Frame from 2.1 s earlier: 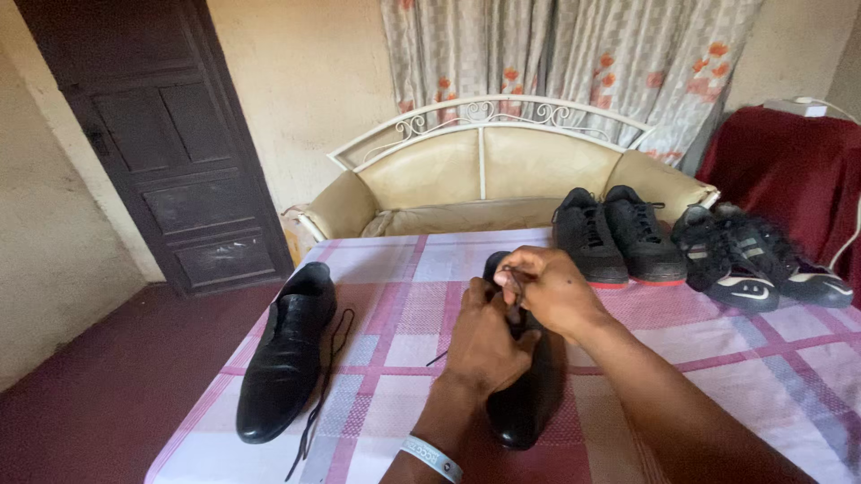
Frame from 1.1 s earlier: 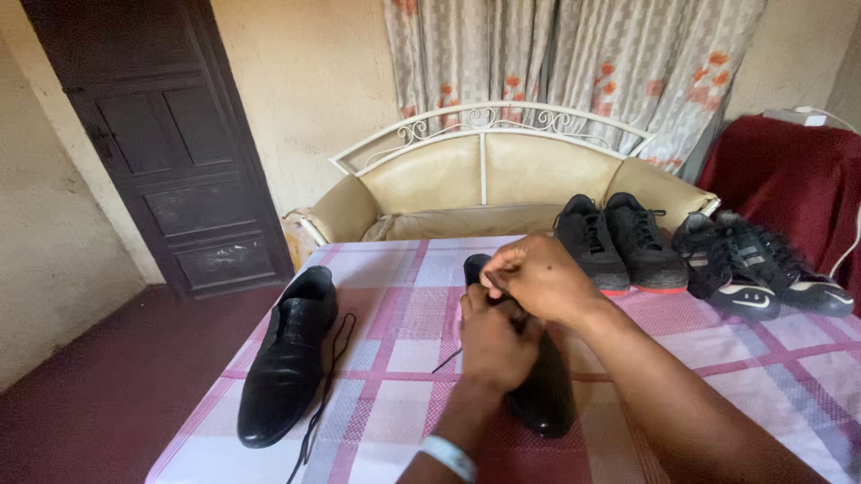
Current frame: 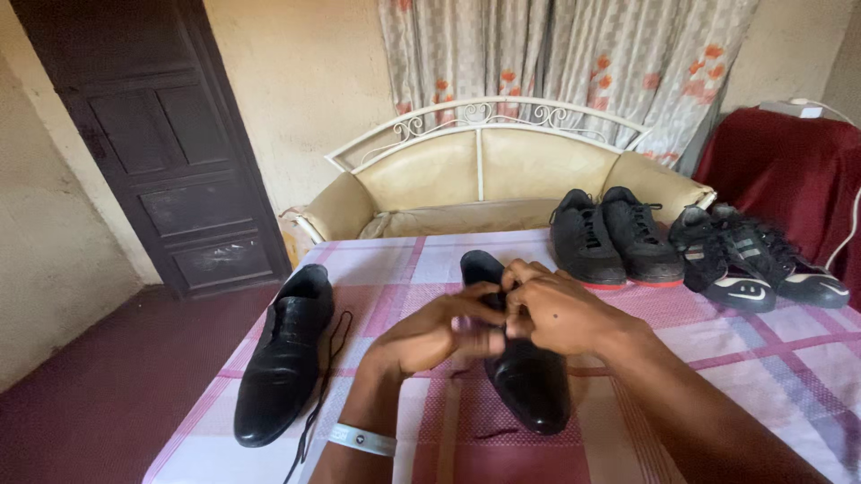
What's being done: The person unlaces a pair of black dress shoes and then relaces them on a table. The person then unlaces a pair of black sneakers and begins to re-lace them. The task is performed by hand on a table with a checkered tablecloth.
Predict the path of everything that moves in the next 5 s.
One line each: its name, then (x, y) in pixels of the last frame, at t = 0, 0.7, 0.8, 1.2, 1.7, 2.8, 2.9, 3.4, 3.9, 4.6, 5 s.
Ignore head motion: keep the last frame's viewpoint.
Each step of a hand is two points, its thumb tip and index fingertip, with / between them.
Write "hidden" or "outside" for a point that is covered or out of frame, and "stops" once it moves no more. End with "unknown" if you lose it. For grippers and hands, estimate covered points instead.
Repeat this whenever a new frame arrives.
thin black shoelace: (492, 323) (511, 294) (508, 287) (514, 307) (513, 295) (516, 312) (500, 316) (519, 306) (545, 226) (513, 277) (516, 319)
left hand: (496, 350)/(507, 327) (499, 292)/(490, 288) (501, 285)/(493, 282) (510, 313)/(506, 303) (497, 290)/(484, 285) (510, 291)/(494, 286) (491, 279)/(484, 278) (506, 329)/(509, 311) (520, 344)/(511, 329) (484, 260)/(490, 260) (500, 298)/(505, 274)
right hand: (513, 335)/(512, 325) (533, 301)/(528, 269) (521, 309)/(520, 288) (541, 287)/(539, 285) (527, 312)/(513, 308) (522, 326)/(527, 308) (527, 327)/(533, 310) (529, 302)/(521, 298) (565, 182)/(564, 187) (523, 285)/(501, 276) (516, 301)/(503, 303)

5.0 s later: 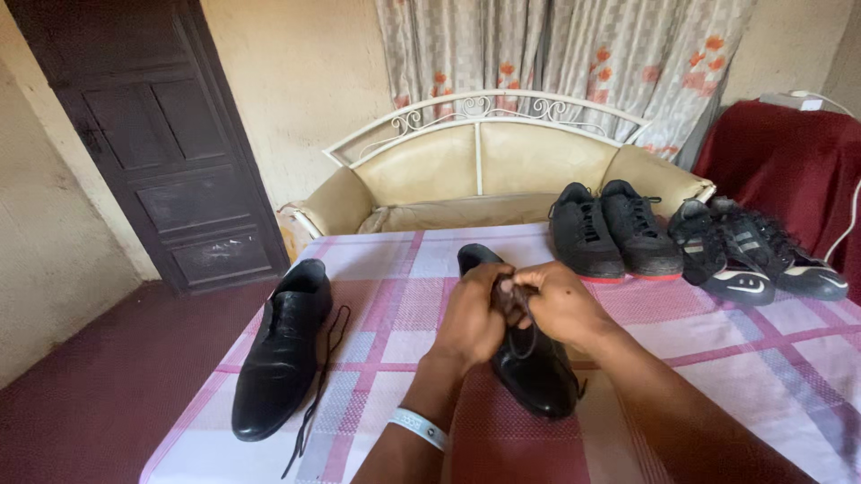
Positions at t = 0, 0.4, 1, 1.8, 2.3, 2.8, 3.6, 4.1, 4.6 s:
black leather dress shoe: (523, 342) (525, 336) (516, 334) (430, 325) (381, 338) (382, 335) (370, 333) stops
thin black shoelace: (518, 312) (541, 238) (544, 279) (466, 321) (380, 329) (389, 313) (512, 228) (540, 230) (480, 240)
left hand: (501, 292)/(506, 267) (516, 324)/(522, 294) (483, 309)/(477, 311) (390, 299)/(393, 289) (339, 314)/(340, 311) (359, 303)/(353, 277) (482, 227)/(487, 231) (514, 221)/(503, 222) (478, 274)/(493, 283)
right hand: (518, 295)/(504, 297) (555, 240)/(533, 241) (533, 266)/(536, 252) (442, 272)/(458, 294) (393, 283)/(409, 305) (406, 276)/(407, 284) (536, 236)/(523, 237) (518, 216)/(513, 202) (513, 195)/(499, 191)

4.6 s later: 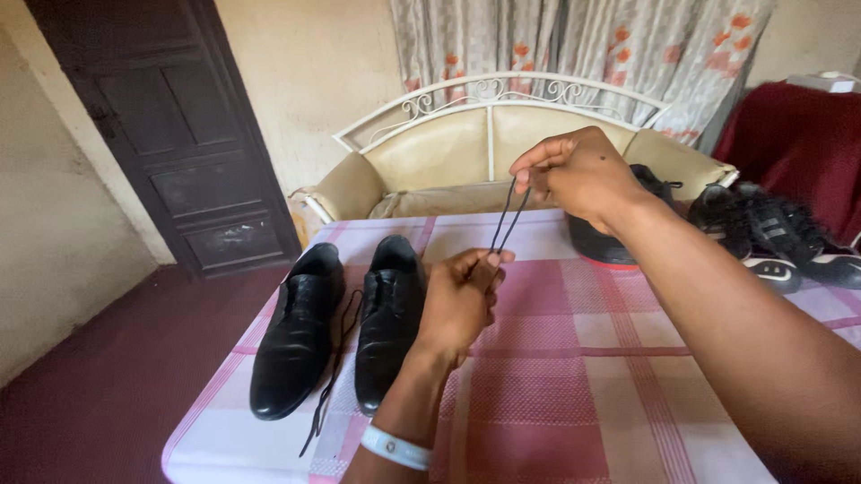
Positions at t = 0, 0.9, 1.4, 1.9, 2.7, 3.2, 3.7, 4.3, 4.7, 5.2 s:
thin black shoelace: (509, 218) (386, 315) (595, 318) stops
black sneaker with red sole: (599, 242) (599, 242) (599, 242) (599, 242) (543, 239) (566, 239) (579, 241) (641, 255) (664, 307) (668, 307)
black sneaker lace: (593, 211) (593, 211) (593, 211) (593, 211) (593, 211) (593, 211) (593, 211) (593, 211) (618, 266) (628, 260)
left hand: (495, 259)/(510, 268) (439, 384)/(438, 383) (472, 336)/(460, 344) (480, 249)/(478, 236) (515, 214)/(497, 170) (547, 222)/(532, 189) (562, 222)/(546, 195) (613, 228)/(585, 189) (638, 267)/(608, 239) (631, 268)/(630, 252)
right hand: (531, 179)/(517, 175) (446, 275)/(446, 279) (455, 260)/(452, 253) (508, 222)/(502, 217) (536, 215)/(522, 183) (547, 220)/(546, 181) (565, 217)/(559, 196) (613, 218)/(607, 195) (633, 258)/(625, 236) (645, 257)/(639, 241)

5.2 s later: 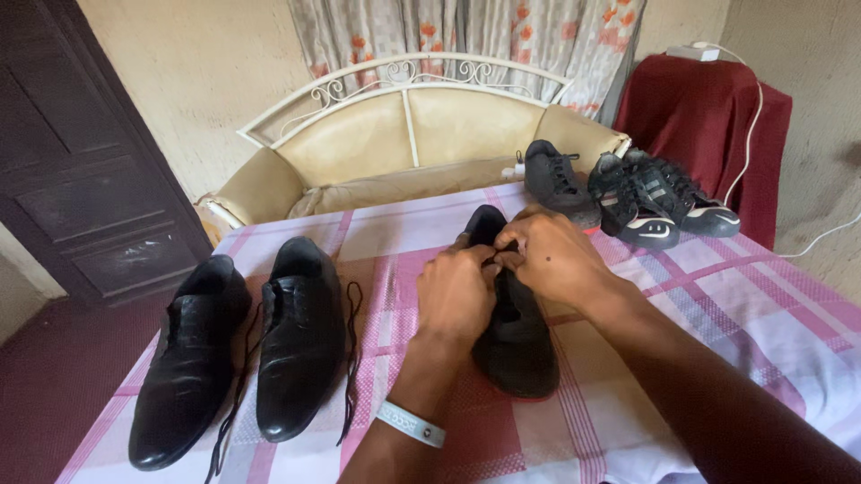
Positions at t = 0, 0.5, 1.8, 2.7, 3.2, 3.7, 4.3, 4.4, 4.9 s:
black sneaker with red sole: (507, 307) (513, 319) (509, 321) stops
black sneaker lace: (496, 262) (505, 263) (509, 273) (507, 278) (507, 276) (503, 272) (501, 270) (504, 272) (527, 261)
left hand: (493, 270)/(492, 256) (502, 274)/(486, 259) (494, 267)/(499, 257) (493, 256)/(493, 252) (492, 269)/(503, 254) (486, 251)/(492, 248) (436, 249)/(425, 238) (430, 260)/(427, 256) (499, 283)/(495, 271)
right hand: (506, 259)/(501, 245) (510, 259)/(507, 252) (537, 266)/(524, 261) (517, 274)/(525, 264) (515, 273)/(521, 261) (513, 274)/(522, 259) (533, 245)/(529, 238) (540, 239)/(542, 221) (591, 203)/(575, 192)

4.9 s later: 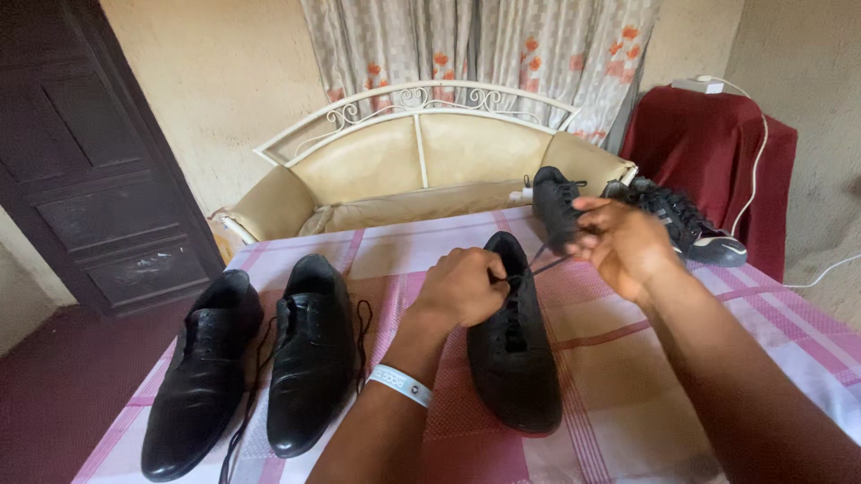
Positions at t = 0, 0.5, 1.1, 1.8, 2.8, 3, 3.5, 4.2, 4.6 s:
black sneaker lace: (531, 272) (525, 279) (523, 271) (525, 279) (521, 277) (522, 249) (511, 234) (518, 278) (455, 277)
left hand: (504, 292)/(499, 280) (503, 260)/(511, 260) (511, 285)/(503, 280) (508, 269)/(498, 265) (494, 247)/(491, 250) (510, 263)/(498, 257) (499, 238)/(483, 226) (497, 259)/(499, 255) (422, 199)/(420, 203)
right hand: (596, 216)/(581, 205) (547, 266)/(555, 224) (545, 234)/(535, 235) (526, 238)/(510, 212) (527, 260)/(521, 266) (536, 204)/(527, 210) (503, 208)/(506, 207) (527, 270)/(513, 240) (519, 284)/(520, 273)

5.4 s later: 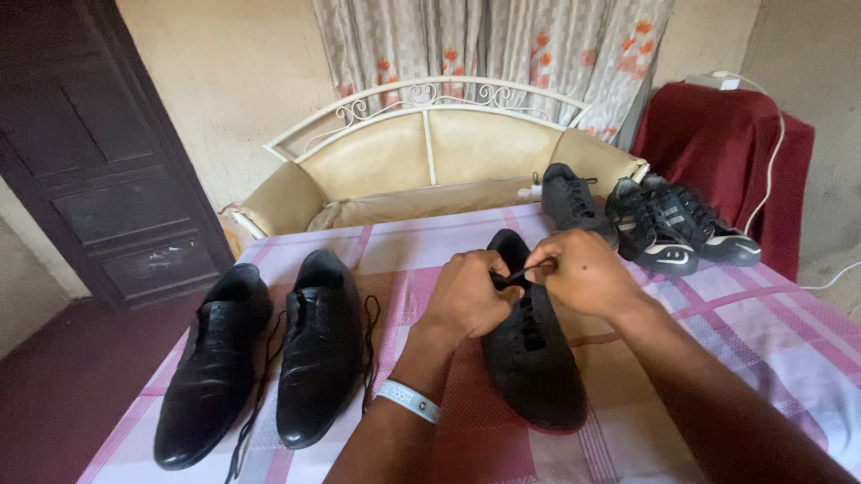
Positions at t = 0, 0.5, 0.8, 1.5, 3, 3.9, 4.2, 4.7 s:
black sneaker lace: (517, 277) (524, 249) (526, 239) (553, 272) (527, 295) (527, 301) (516, 288) (529, 296)
left hand: (517, 293)/(500, 276) (508, 262)/(504, 260) (513, 230)/(513, 216) (514, 280)/(519, 277) (529, 280)/(502, 275) (521, 289)/(510, 265) (496, 243)/(487, 240) (519, 292)/(519, 283)
right hand: (534, 274)/(530, 267) (543, 270)/(541, 221) (520, 265)/(509, 268) (607, 207)/(595, 194) (538, 294)/(537, 270) stops

